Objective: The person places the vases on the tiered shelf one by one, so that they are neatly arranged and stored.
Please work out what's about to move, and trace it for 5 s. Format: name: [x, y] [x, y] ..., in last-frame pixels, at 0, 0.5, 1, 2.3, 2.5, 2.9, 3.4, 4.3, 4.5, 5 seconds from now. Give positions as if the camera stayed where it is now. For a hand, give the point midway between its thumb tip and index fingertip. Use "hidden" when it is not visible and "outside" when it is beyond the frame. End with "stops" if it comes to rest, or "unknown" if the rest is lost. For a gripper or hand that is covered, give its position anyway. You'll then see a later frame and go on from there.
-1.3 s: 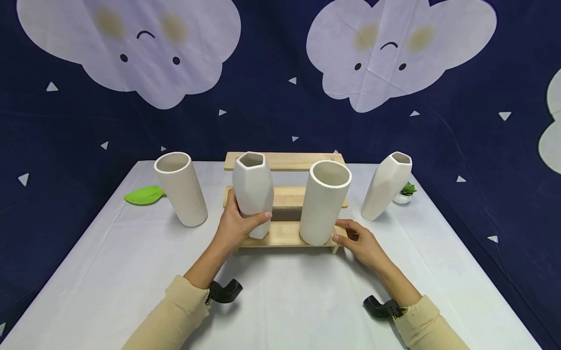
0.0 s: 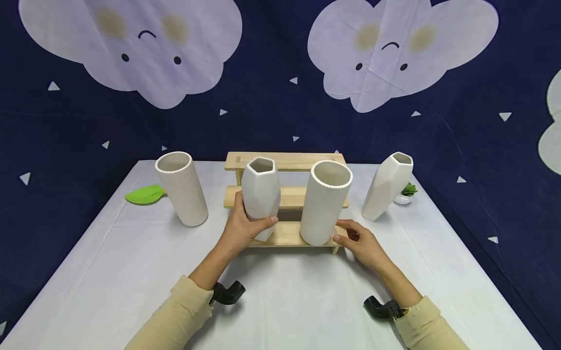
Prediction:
left hand: [265, 203] [265, 205] [259, 204] [224, 204] [217, 205] [207, 206] [193, 205] [174, 206] [173, 206] [175, 199]

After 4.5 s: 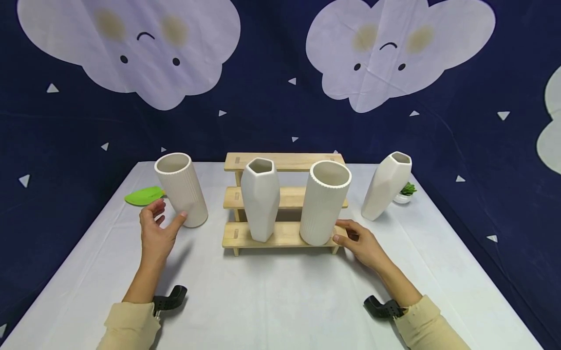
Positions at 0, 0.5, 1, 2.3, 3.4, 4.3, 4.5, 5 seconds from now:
white ribbed cylindrical vase: [182, 191] [182, 191] [182, 191] [182, 190] [181, 190] [176, 186] [174, 184] [174, 176]
left hand: [173, 207] [174, 200] [178, 193] [184, 190] [183, 190] [178, 185] [178, 183] [179, 175]

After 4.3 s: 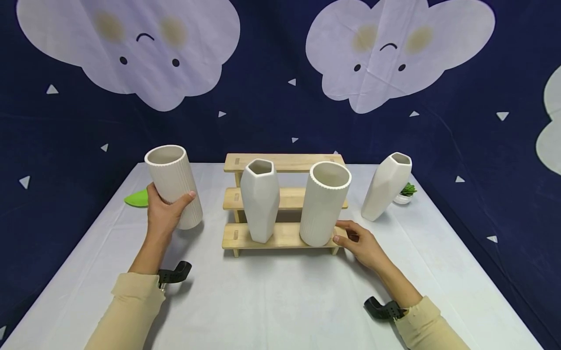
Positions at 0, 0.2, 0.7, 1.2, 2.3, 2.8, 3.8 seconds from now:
white ribbed cylindrical vase: [175, 187] [174, 185] [173, 178] [174, 167] [188, 141] [199, 130] [227, 115]
left hand: [178, 186] [178, 184] [178, 176] [179, 164] [195, 141] [206, 129] [231, 114]

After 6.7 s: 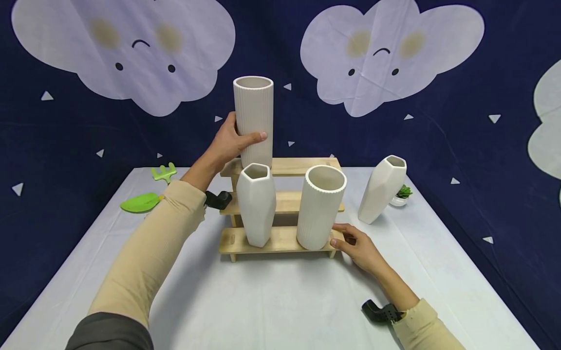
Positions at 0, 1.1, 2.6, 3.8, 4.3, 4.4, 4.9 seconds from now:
left hand: [256, 123] [244, 127] [222, 146] [221, 191] [221, 207] [222, 211] [225, 224]

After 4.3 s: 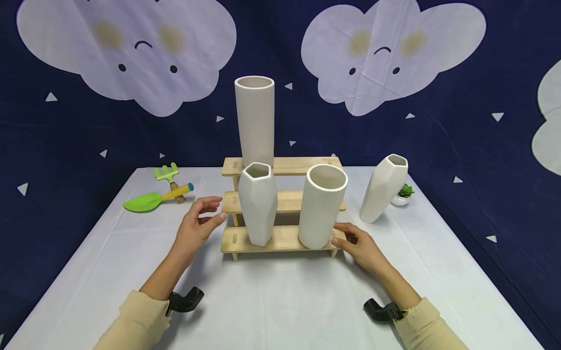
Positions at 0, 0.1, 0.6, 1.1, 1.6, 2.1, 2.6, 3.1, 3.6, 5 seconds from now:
left hand: [224, 206] [225, 210] [227, 223] [233, 233] [238, 234] [242, 236] stops
right hand: [334, 234] [334, 234] [334, 234] [334, 233] [335, 233] [334, 233] [335, 233] [335, 232] [342, 227] [378, 212]

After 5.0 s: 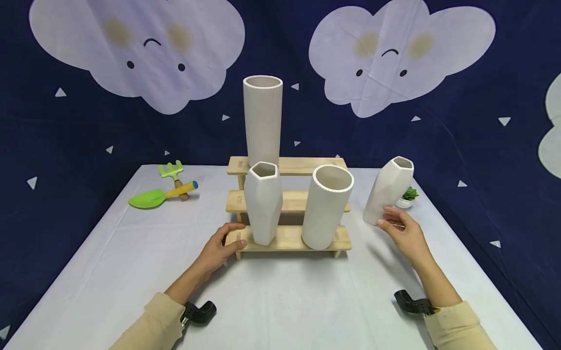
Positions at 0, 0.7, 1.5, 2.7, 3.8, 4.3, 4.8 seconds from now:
right hand: [382, 214] [396, 210] [398, 199] [392, 192] [387, 192] [389, 192] [391, 186]

